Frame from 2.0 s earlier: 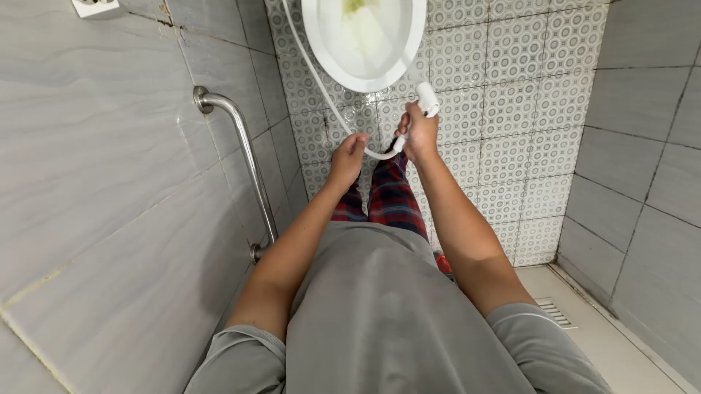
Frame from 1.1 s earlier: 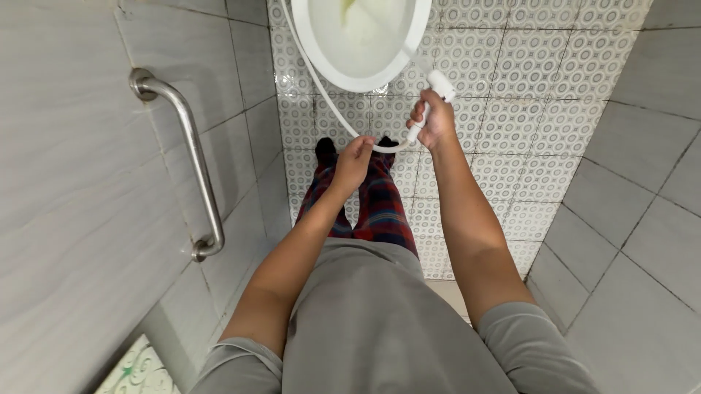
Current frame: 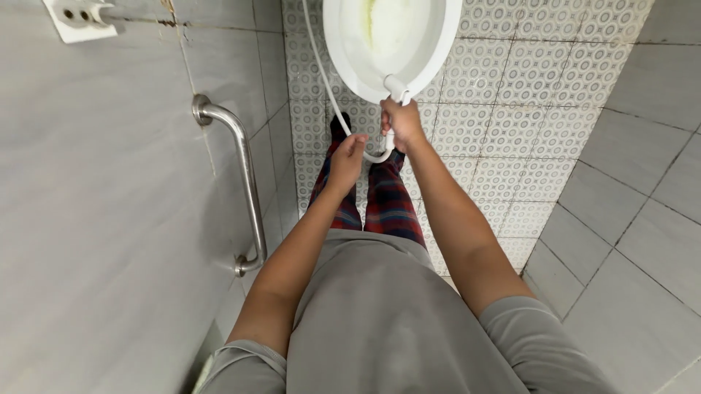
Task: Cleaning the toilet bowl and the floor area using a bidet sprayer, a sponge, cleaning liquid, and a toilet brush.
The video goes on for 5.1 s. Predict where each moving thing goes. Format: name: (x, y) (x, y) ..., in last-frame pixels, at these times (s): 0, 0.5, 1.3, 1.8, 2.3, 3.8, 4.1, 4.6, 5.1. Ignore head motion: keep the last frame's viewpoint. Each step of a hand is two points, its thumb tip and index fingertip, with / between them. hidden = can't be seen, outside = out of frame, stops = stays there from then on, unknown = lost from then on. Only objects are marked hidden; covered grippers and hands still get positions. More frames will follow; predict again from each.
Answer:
white bidet sprayer: (394, 101) (396, 82) (395, 61) (382, 59) (407, 68) (487, 60) (506, 56) (499, 94) (425, 136)
left hand: (362, 138)/(367, 137) (346, 133)/(352, 134) (353, 118)/(360, 119) (328, 119)/(337, 120) (337, 119)/(346, 122) (442, 112)/(442, 111) (443, 117)/(445, 117) (422, 151)/(424, 149) (365, 201)/(371, 195)
right hand: (382, 101)/(385, 106) (384, 79)/(385, 86) (384, 63)/(390, 60) (372, 66)/(376, 69) (401, 74)/(409, 75) (476, 57)/(479, 57) (494, 51)/(497, 55) (483, 89)/(485, 93) (414, 140)/(418, 141)

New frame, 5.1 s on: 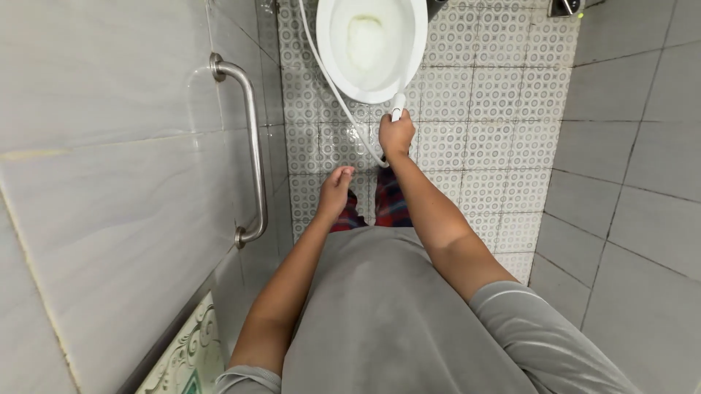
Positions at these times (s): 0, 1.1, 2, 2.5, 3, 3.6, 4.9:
white bidet sprayer: (398, 111) (397, 125) (382, 107) (391, 134) (390, 152) (397, 180) (385, 133)
left hand: (348, 170)/(353, 169) (349, 176)/(354, 174) (344, 171)/(351, 171) (337, 175)/(344, 175) (336, 180)/(342, 179) (342, 184)/(348, 184) (351, 78)/(358, 75)
right hand: (388, 114)/(392, 116) (383, 128)/(387, 129) (372, 111)/(375, 112) (378, 132)/(379, 134) (379, 148)/(379, 152) (389, 173)/(389, 179) (379, 141)/(380, 136)

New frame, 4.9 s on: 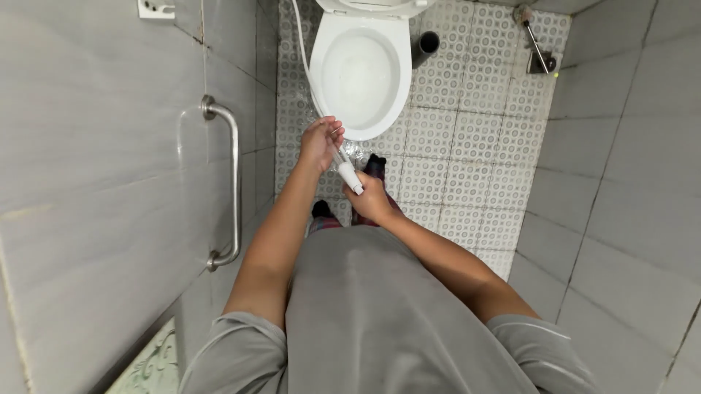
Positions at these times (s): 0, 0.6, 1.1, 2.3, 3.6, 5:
white bidet sprayer: (352, 178) (398, 134) (404, 110) (399, 94) (444, 95) (365, 150)
left hand: (326, 121)/(333, 119) (353, 115)/(348, 126) (367, 95)/(377, 99) (364, 113)/(376, 119) (380, 116)/(392, 127) (350, 87)/(354, 87)
right hand: (345, 186)/(346, 181) (384, 137)/(385, 144) (388, 111)/(391, 116) (384, 96)/(386, 101) (426, 95)/(428, 98) (354, 155)/(357, 155)

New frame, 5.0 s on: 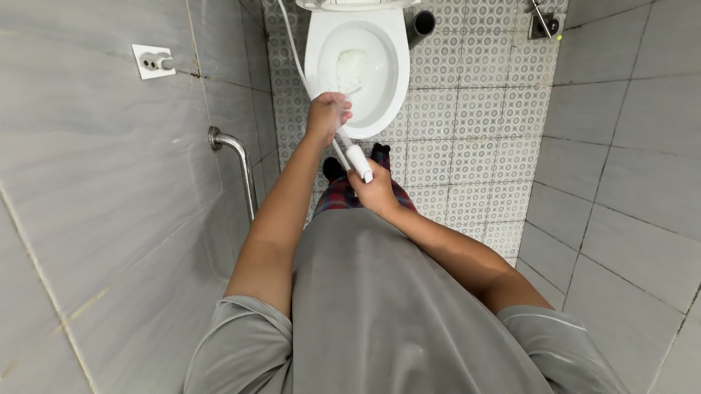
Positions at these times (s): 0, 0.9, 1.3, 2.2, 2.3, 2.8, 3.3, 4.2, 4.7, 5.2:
white bidet sprayer: (360, 165) (422, 151) (385, 166) (415, 147) (400, 148) (379, 144) (419, 160) (488, 81) (486, 76) (465, 92)
left hand: (340, 99)/(344, 98) (385, 170)/(385, 170) (366, 164)/(367, 166) (369, 154)/(372, 157) (376, 159)/(378, 155) (376, 163)/(371, 156) (419, 171)/(402, 171) (478, 97)/(472, 92) (451, 86)/(447, 89) (430, 104)/(425, 109)
right hand: (349, 172)/(352, 171) (410, 144)/(409, 149) (378, 159)/(378, 166) (405, 142)/(403, 147) (391, 144)/(392, 148) (374, 140)/(376, 128) (434, 113)/(426, 119) (486, 73)/(477, 78) (479, 69)/(474, 75) (456, 85)/(453, 93)

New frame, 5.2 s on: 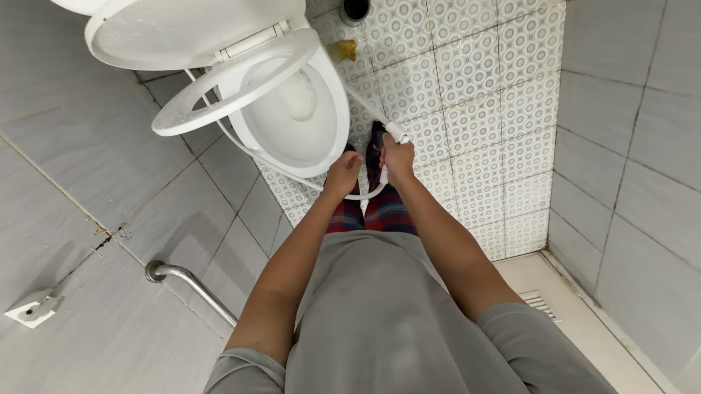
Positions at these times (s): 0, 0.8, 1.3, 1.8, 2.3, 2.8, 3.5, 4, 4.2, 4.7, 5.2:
white bidet sprayer: (395, 139) (420, 109) (399, 86) (404, 89) (419, 92) (438, 96) (434, 104) (430, 91) (424, 81) (405, 54) (401, 40)
yellow and green sponge: (343, 50) (343, 50) (343, 50) (352, 63) (382, 57) (407, 57) (397, 57) (387, 43) (380, 34) (360, 4) (357, 2)
left hand: (361, 158)/(361, 159) (388, 112)/(384, 107) (358, 68)/(353, 51) (349, 59)/(337, 57) (382, 62)/(380, 52) (400, 63)/(403, 57) (395, 60)/(395, 55) (390, 47)/(384, 35) (384, 37)/(383, 27) outside/(365, 0) outside/(368, 18)
right hand: (384, 133)/(383, 143) (415, 104)/(413, 106) (394, 80)/(394, 82) (399, 84)/(401, 88) (416, 86)/(416, 90) (430, 91)/(429, 92) (424, 99)/(422, 101) (419, 89)/(417, 93) (413, 81)/(412, 86) (391, 52)/(391, 60) (389, 35)/(388, 44)

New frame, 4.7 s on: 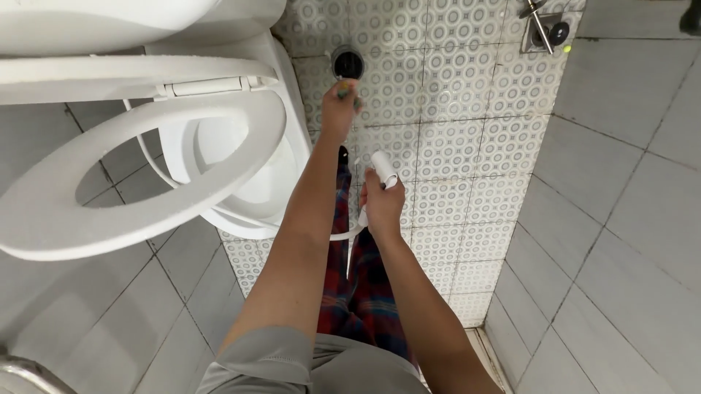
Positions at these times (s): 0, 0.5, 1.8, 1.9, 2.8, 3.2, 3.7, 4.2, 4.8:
white bidet sprayer: (382, 177) (381, 160) (382, 159) (382, 158) (392, 164) (394, 168) (384, 161) (384, 159) (389, 157)
yellow and green sponge: (346, 91) (344, 80) (346, 83) (343, 84) (375, 92) (364, 94) (351, 97) (349, 104) (359, 87)
left hand: (350, 84)/(354, 85) (351, 76)/(354, 99) (350, 83)/(353, 82) (343, 86)/(350, 82) (364, 81)/(364, 81) (350, 80)/(351, 98) (346, 83)/(353, 89) (349, 78)/(351, 97) (362, 88)/(362, 78)
right hand: (367, 171)/(365, 178) (368, 151)/(365, 159) (367, 152)/(365, 160) (370, 151)/(369, 160) (379, 159)/(377, 165) (380, 162)/(378, 167) (370, 157)/(369, 162) (371, 154)/(369, 159) (374, 152)/(372, 160)

